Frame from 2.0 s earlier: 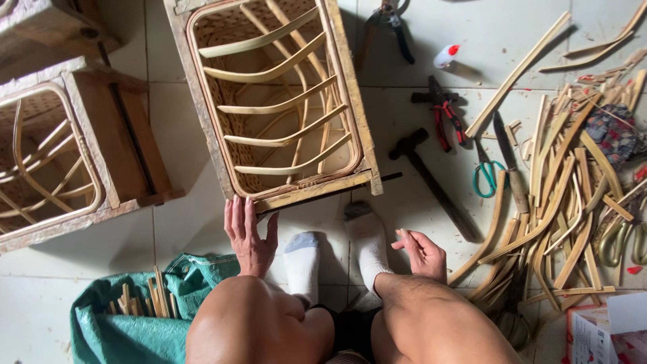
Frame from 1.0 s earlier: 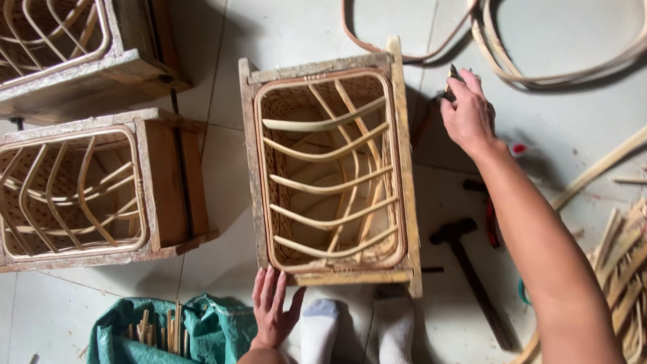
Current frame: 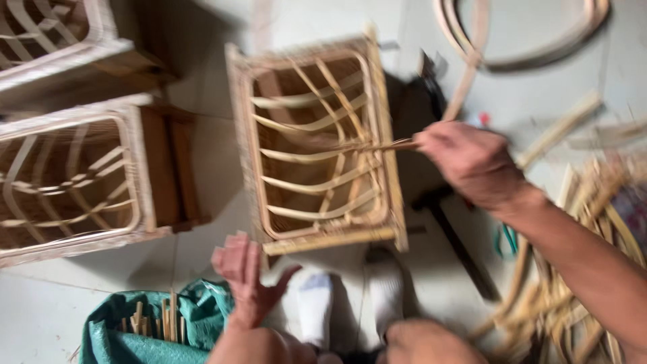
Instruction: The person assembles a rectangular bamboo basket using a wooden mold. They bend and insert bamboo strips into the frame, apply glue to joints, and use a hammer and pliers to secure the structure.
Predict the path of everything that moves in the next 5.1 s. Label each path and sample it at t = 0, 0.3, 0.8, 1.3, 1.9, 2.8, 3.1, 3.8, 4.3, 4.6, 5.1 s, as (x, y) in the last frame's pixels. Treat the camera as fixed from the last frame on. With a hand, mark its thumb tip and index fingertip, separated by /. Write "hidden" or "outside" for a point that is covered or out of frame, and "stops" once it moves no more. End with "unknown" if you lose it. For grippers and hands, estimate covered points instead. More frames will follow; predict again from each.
rounded rattan hoop: (384, 86) (299, 127) (279, 144) (294, 152) (390, 169) (349, 181) (352, 188) (345, 199) (338, 198) (340, 196) (352, 188)
dark-bladed knife with wooden handle: (540, 241) (540, 241) (521, 201) (558, 222) (459, 323) (439, 344) (442, 350) (448, 347) (450, 351) (450, 348) (453, 339)
left hand: (304, 264)/(256, 242) (335, 260)/(338, 239) (329, 250)/(322, 244) (330, 256)/(322, 249) (316, 265)/(325, 251) (346, 297)/(346, 275) (347, 308)/(339, 290) (332, 328)/(338, 302) (333, 325)/(333, 304) (330, 326)/(331, 305) (341, 303)/(333, 289)
right hand: (433, 147)/(424, 137) (398, 254)/(392, 240) (510, 200)/(527, 197) (561, 206)/(556, 209) (427, 270)/(410, 252) (387, 308)/(365, 279) (392, 311)/(370, 297) (409, 307)/(386, 294) (410, 310)/(387, 298) (415, 311)/(391, 288) (411, 308)/(392, 283)

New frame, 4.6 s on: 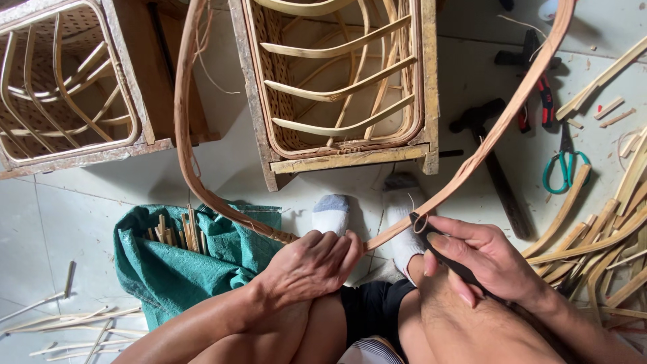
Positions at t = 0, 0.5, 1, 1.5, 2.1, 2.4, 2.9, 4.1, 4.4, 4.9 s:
rounded rattan hoop: (364, 111) (380, 101) (335, 83) (370, 76) (368, 74) (383, 78) (291, 81) (296, 81) (289, 93) (285, 101)
dark-bladed knife with wooden handle: (483, 288) (488, 279) (528, 234) (566, 191) (566, 191) (566, 191) (548, 178) (460, 270) (467, 280) (475, 278)
left hand: (346, 255)/(348, 235) (360, 234)/(352, 219) (346, 210)/(335, 202) (354, 225)/(344, 214) (351, 227)/(343, 214) (358, 241)/(364, 191) (366, 199)/(357, 192) (360, 212)/(367, 173) (360, 222)/(366, 185) (353, 232)/(359, 195)
right hand: (445, 247)/(419, 221) (441, 244)/(420, 216) (530, 168)/(536, 164) (415, 193)/(409, 183) (540, 144)/(578, 88) (482, 152)/(465, 155) (525, 154)/(540, 135) (409, 222)/(386, 189) (419, 236)/(392, 205) (432, 236)/(406, 208)

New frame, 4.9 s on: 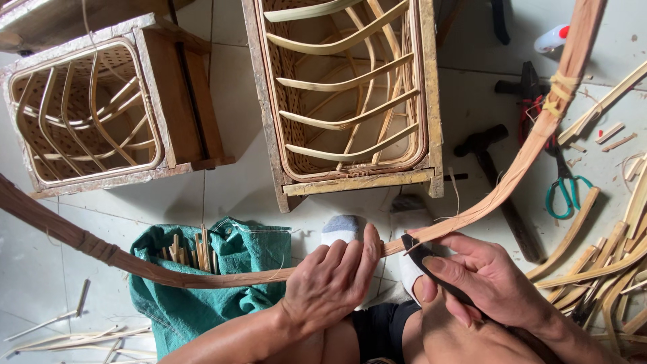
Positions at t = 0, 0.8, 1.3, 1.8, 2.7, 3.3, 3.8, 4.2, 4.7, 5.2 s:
rounded rattan hoop: (298, 131) (272, 124) (263, 129) (251, 126) (308, 115) (275, 138) (131, 230) (164, 242) stops
dark-bladed knife with wooden handle: (480, 308) (482, 317) (494, 316) (498, 315) (556, 199) stops
thin rattan sliver: hidden hidden hidden hidden hidden hidden (414, 169) (379, 169) (377, 170) (384, 172)
left hand: (360, 258)/(367, 223) (352, 264)/(364, 226) (335, 286)/(350, 239) (330, 293)/(342, 247) (332, 224)/(335, 208) (310, 250)/(312, 232) (219, 258)/(214, 252) (306, 230)/(302, 213) (385, 222)/(386, 201) (379, 214)/(379, 200)
right hand: (438, 264)/(413, 235) (432, 267)/(406, 232) (451, 270)/(426, 246) (460, 267)/(433, 241) (424, 230)/(417, 212) (416, 217)/(405, 216) (426, 176)/(424, 164) (395, 177)/(391, 168) (398, 179)/(393, 172) (402, 178)/(399, 172)

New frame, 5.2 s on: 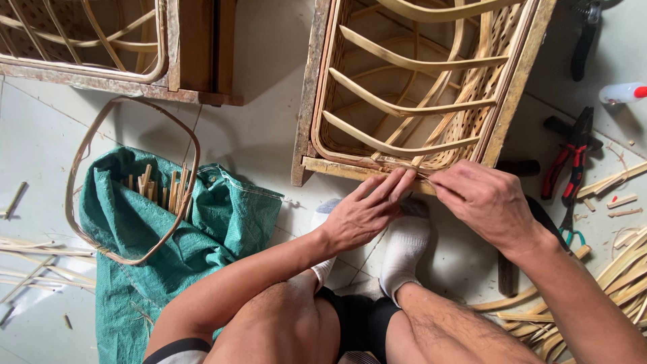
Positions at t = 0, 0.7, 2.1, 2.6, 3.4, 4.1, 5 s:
white glue bottle with red cap: (623, 94) (623, 94) (623, 94) (618, 88) (486, 200) (485, 201) (473, 196)
thin rattan sliver: (417, 172) (426, 174) stops
right hand: (437, 185)/(436, 178) (449, 185)/(446, 174) (584, 146)/(581, 142) (602, 89)/(620, 80) (492, 214)/(498, 185) (492, 212)/(495, 185) (483, 212)/(489, 183)

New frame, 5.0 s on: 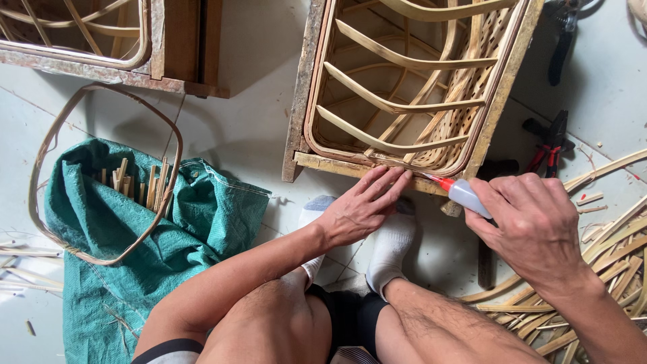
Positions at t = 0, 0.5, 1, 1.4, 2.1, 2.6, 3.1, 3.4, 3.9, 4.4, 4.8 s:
white glue bottle with red cap: (465, 195) (462, 197) (451, 190) (446, 188) (479, 206) (485, 198) (617, 156) (594, 113) (592, 120) stops
thin rattan sliver: (417, 172) (417, 172) (413, 170) (412, 171) (421, 174) (420, 172) (421, 176) (426, 177) (430, 172) (427, 181) (420, 181)
left hand: (391, 210)/(398, 192) (391, 214)/(395, 195) (390, 217)/(395, 202) (390, 215)/(390, 205) (383, 214)/(393, 190) (388, 214)/(402, 191) (387, 206)/(413, 178) (387, 203)/(413, 176) (392, 201)/(417, 173) (392, 207)/(419, 181) (387, 206)/(411, 181)
right hand: (472, 210)/(478, 183) (467, 212)/(474, 185) (458, 207)/(464, 178) (456, 209)/(462, 174) (485, 218)/(492, 191) (490, 214)/(498, 182) (599, 160)/(613, 152) (576, 116)/(605, 107) (508, 184)/(519, 178) (441, 184)/(441, 174) (432, 186)/(433, 176)

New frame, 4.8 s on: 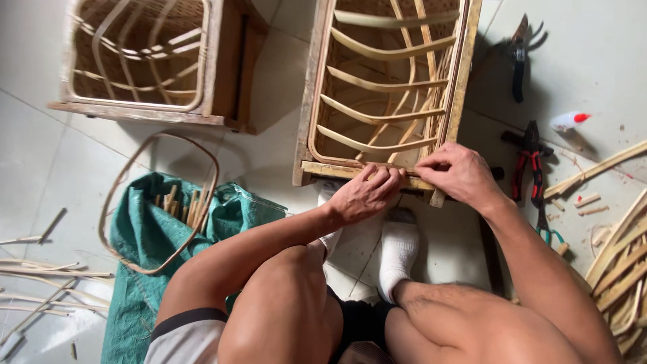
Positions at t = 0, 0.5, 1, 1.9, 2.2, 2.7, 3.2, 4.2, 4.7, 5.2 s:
dark-bladed knife with wooden handle: (551, 238) (551, 238) (551, 238) (551, 238) (551, 238) (551, 238) (544, 238) (442, 221) (443, 212) (446, 204)
left hand: (385, 196)/(402, 169) (382, 198)/(402, 171) (379, 197)/(401, 171) (373, 198)/(396, 172) (363, 203)/(387, 183) (383, 195)/(407, 174) (377, 181)/(398, 164) (387, 189)/(413, 166) stops
right hand: (421, 174)/(422, 166) (417, 176)/(417, 167) (416, 175)/(419, 168) (419, 173)/(424, 165) (423, 175)/(424, 165) (482, 173)/(477, 164) (526, 240)/(539, 230) (425, 218)/(434, 190) (426, 209)/(437, 183) (431, 203)/(441, 178)

